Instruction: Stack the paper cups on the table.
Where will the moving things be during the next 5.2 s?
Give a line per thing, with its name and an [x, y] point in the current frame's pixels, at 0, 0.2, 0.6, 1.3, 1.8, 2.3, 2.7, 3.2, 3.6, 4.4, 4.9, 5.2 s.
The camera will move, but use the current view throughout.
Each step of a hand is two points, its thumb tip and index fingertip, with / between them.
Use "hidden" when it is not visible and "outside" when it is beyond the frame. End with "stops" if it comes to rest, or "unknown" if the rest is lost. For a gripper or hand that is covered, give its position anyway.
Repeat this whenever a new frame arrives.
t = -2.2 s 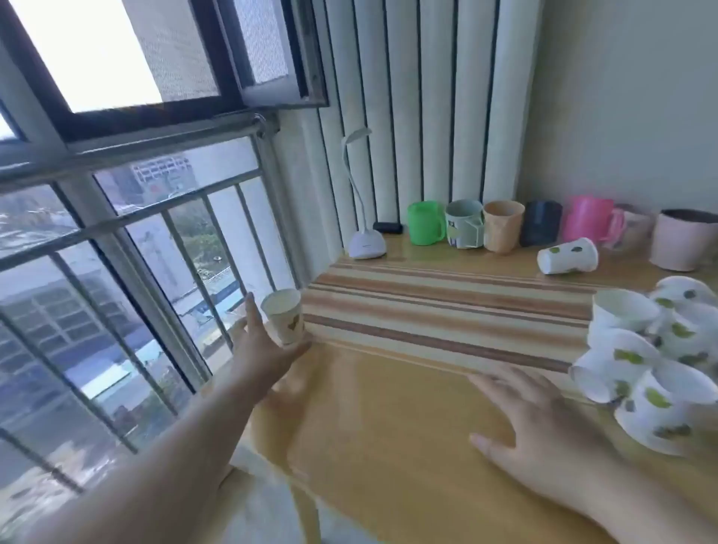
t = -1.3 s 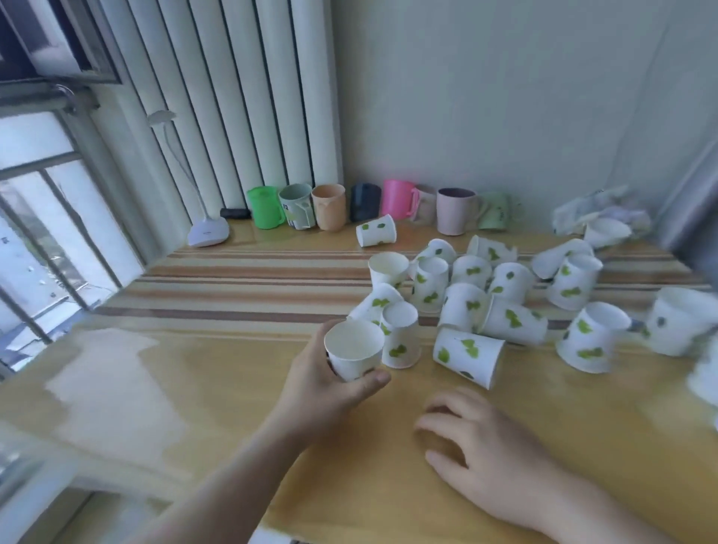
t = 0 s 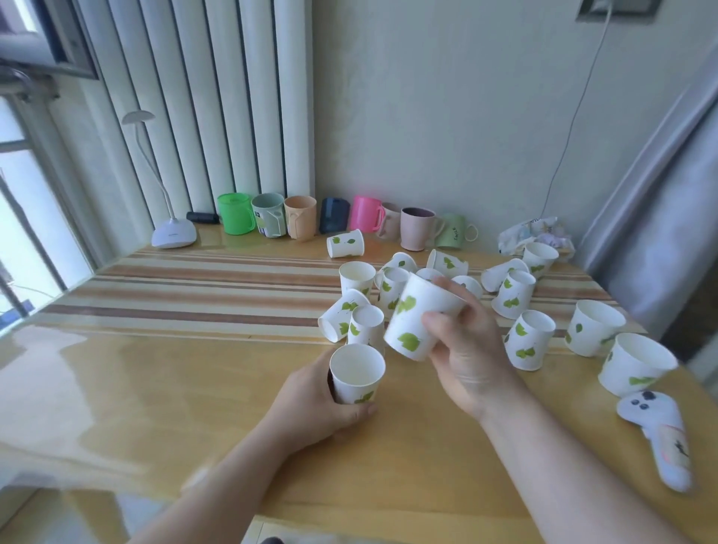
white paper cup with green leaves: [357, 376] [351, 386] [348, 389] [350, 372] [356, 382] [354, 384] [352, 385] [409, 385] [464, 385] [473, 393] [475, 393] [471, 387]
white paper cup with green leaves: [422, 317] [366, 335] [364, 345] [351, 350] [357, 358] hidden hidden hidden hidden hidden hidden hidden
white paper cup with green leaves: [366, 326] [369, 329] [377, 333] [390, 341] [415, 363] [369, 328] [355, 356] [409, 362] [466, 361] hidden hidden hidden
white paper cup with green leaves: [528, 340] [528, 340] [528, 340] [528, 340] [528, 340] [528, 340] [528, 340] [524, 340] [561, 365] [493, 350] [479, 361] [476, 356]
left hand: [374, 410]/[362, 354] [375, 408]/[362, 363] [376, 407]/[363, 368] [372, 391]/[362, 345] [374, 396]/[365, 358] [375, 396]/[364, 366] [366, 399]/[360, 366] [428, 404]/[417, 368] [475, 403]/[462, 375] [494, 411]/[473, 361] [494, 409]/[468, 362] [489, 402]/[465, 364]
right hand: [420, 323]/[423, 281] [356, 357]/[367, 296] [351, 374]/[367, 315] [375, 338]/[387, 303] [412, 388]/[399, 325] [346, 355]/[374, 295] [367, 384]/[383, 313] [515, 343]/[516, 309] [563, 386]/[576, 354] [484, 377]/[503, 309] [615, 360]/[687, 318] [612, 361]/[651, 345]

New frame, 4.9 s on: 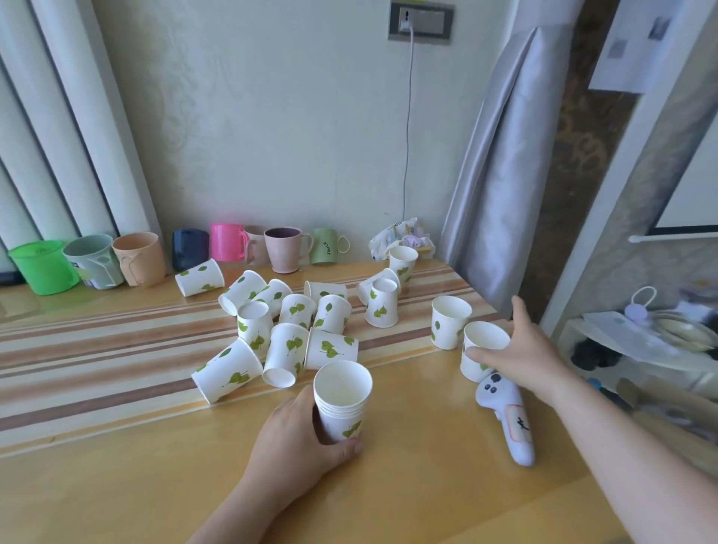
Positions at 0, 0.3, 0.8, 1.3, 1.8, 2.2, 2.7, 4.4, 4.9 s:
white paper cup with green leaves: [342, 427] [339, 422] [331, 414] [328, 416] [321, 413] [313, 408] stops
white paper cup with green leaves: [482, 349] [480, 346] [334, 337] [331, 374] [320, 377] [312, 370] hidden hidden hidden
white paper cup with green leaves: [450, 322] [450, 322] [450, 322] [450, 322] [446, 319] [347, 308] [310, 362] hidden hidden
white paper cup with green leaves: [383, 303] [383, 303] [383, 303] [383, 303] [383, 303] [383, 303] [383, 303] [317, 362] [310, 396]
left hand: [361, 440]/[333, 394] [357, 434]/[331, 397] [351, 420]/[326, 391] [347, 425]/[324, 400] [338, 428]/[310, 411] [330, 419]/[304, 398] [328, 418]/[305, 395] [330, 418]/[307, 395] [254, 460]/[244, 417]
right hand: [464, 353]/[512, 299] [464, 354]/[491, 330] [318, 350]/[334, 307] [319, 398]/[333, 322] [426, 329]/[464, 279] [335, 323]/[355, 289] [302, 385]/[311, 325] [337, 344]/[336, 293] [389, 272]/[409, 253]

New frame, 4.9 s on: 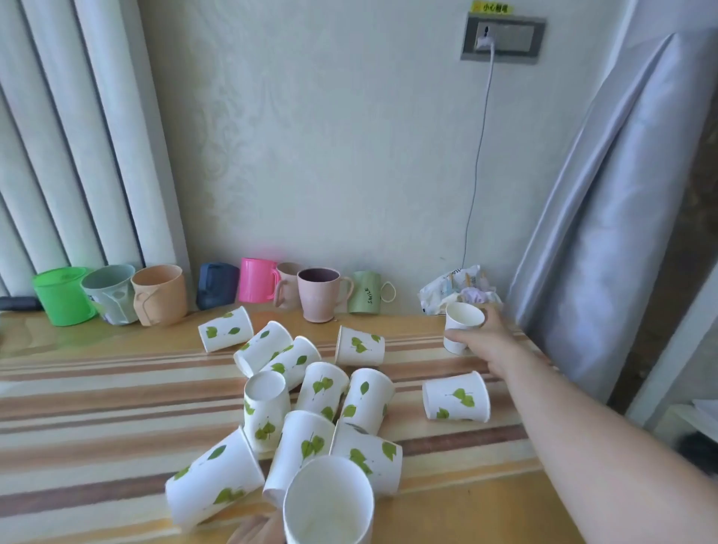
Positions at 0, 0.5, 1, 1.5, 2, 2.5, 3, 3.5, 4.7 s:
white paper cup with green leaves: [461, 326] [434, 328] [343, 452] [331, 490] [339, 477] [334, 485] [337, 481] hidden hidden
white paper cup with green leaves: [457, 398] [457, 398] [457, 398] [457, 398] [434, 386] [400, 385] [439, 378] outside hidden
white paper cup with green leaves: [297, 452] [297, 452] [297, 452] [297, 452] [297, 452] [297, 452] [297, 452] [297, 452] [241, 470]
left hand: outside/[234, 538] outside/[330, 518] outside outside outside/[319, 527] outside/[314, 539] outside/[318, 528] outside/[320, 528] outside
right hand: [444, 336]/[470, 312] [419, 343]/[440, 302] [307, 531]/[343, 423] [389, 456]/[415, 390] [427, 360]/[485, 361] [400, 373]/[440, 350] [422, 377]/[434, 348] outside/[318, 441] outside/[241, 438]

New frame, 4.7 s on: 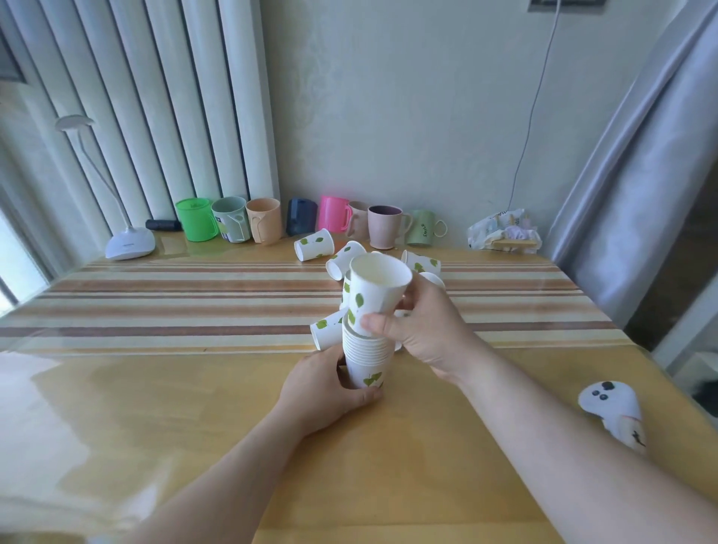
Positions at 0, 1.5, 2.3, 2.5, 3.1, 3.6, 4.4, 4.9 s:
white paper cup with green leaves: [375, 292] [370, 324] hidden hidden hidden hidden hidden hidden
white paper cup with green leaves: hidden [416, 294] [371, 320] [372, 321] [370, 321] [370, 320] hidden hidden
white paper cup with green leaves: [426, 292] [426, 292] [426, 292] [420, 296] [418, 297] [438, 296] [370, 304] [376, 325]
right hand: [358, 320]/[370, 280] [408, 305]/[421, 282] [424, 284]/[440, 271] [425, 285]/[451, 284] [419, 291]/[458, 283] [426, 297]/[438, 287] [368, 339]/[367, 282] [413, 281]/[419, 242]

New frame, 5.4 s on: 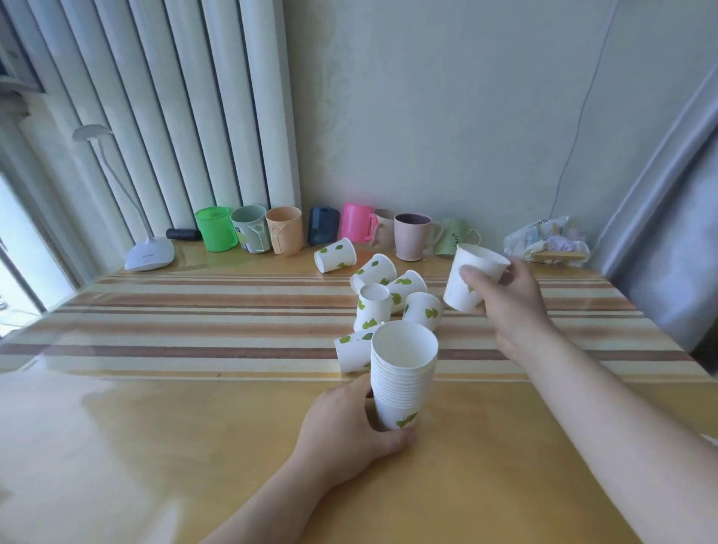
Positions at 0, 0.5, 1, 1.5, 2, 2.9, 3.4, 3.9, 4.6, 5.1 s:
white paper cup with green leaves: [398, 416] [397, 420] [391, 406] [387, 401] [385, 403] [312, 412] [313, 411] [357, 405] [311, 377] [310, 378]
white paper cup with green leaves: [473, 278] [406, 337] [396, 335] [391, 330] hidden hidden hidden hidden hidden hidden
white paper cup with green leaves: [422, 310] [423, 308] [424, 307] [456, 296] [384, 311] [309, 335] [311, 334] [357, 331] hidden hidden
white paper cup with green leaves: [355, 350] [355, 350] [355, 350] [355, 350] [355, 350] [367, 342] [365, 348] [390, 270] [306, 304] [309, 306]
left hand: [415, 433]/[389, 401] [416, 437]/[391, 400] [406, 420]/[380, 395] [404, 413]/[378, 388] [402, 417]/[377, 389] [329, 421]/[300, 413] [328, 422]/[302, 408] [372, 414]/[344, 399] [324, 389]/[304, 376] [324, 387]/[302, 374]
right hand: [462, 269]/[479, 260] [389, 368]/[402, 305] [420, 311]/[451, 301] [440, 301]/[456, 287] [369, 346]/[383, 285] [358, 322]/[397, 329] [342, 350]/[370, 335] [375, 285]/[429, 219] [392, 311]/[378, 262] [403, 315]/[384, 289]

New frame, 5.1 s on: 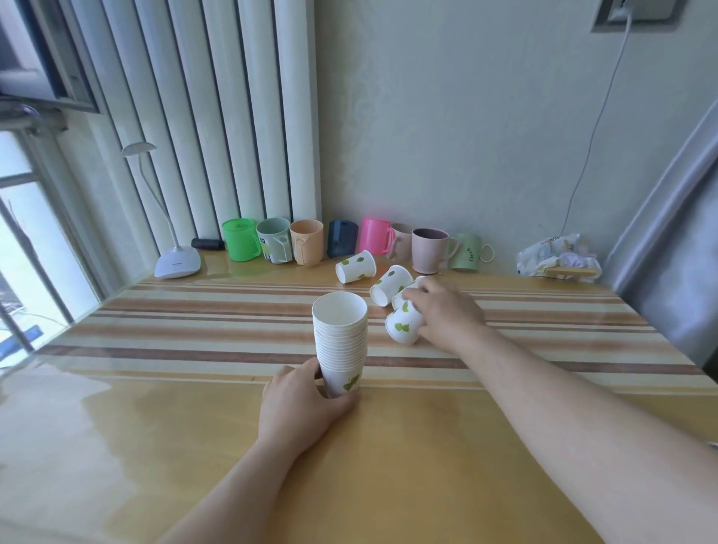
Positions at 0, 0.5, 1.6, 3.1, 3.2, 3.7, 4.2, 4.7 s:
white paper cup with green leaves: [342, 382] [343, 381] [366, 380] [372, 348] [371, 347] [361, 341] stops
white paper cup with green leaves: [405, 320] [439, 342] [368, 307] hidden hidden hidden hidden hidden
white paper cup with green leaves: [435, 305] [435, 305] [435, 305] [378, 262] [376, 261] [365, 252] [369, 259] hidden
white paper cup with green leaves: [390, 285] [390, 285] [390, 285] [390, 285] [390, 285] [395, 284] [423, 232] [376, 247]
left hand: [356, 391]/[333, 379] [358, 392]/[334, 379] [378, 396]/[359, 358] [384, 354]/[363, 335] [382, 354]/[362, 335] [373, 346]/[351, 332] stops
right hand: [427, 325]/[408, 300] [434, 369]/[451, 342] [421, 319]/[435, 286] [377, 286]/[385, 253] [406, 280]/[412, 261] [385, 275]/[422, 271] [426, 231]/[426, 234] [360, 272]/[380, 232]

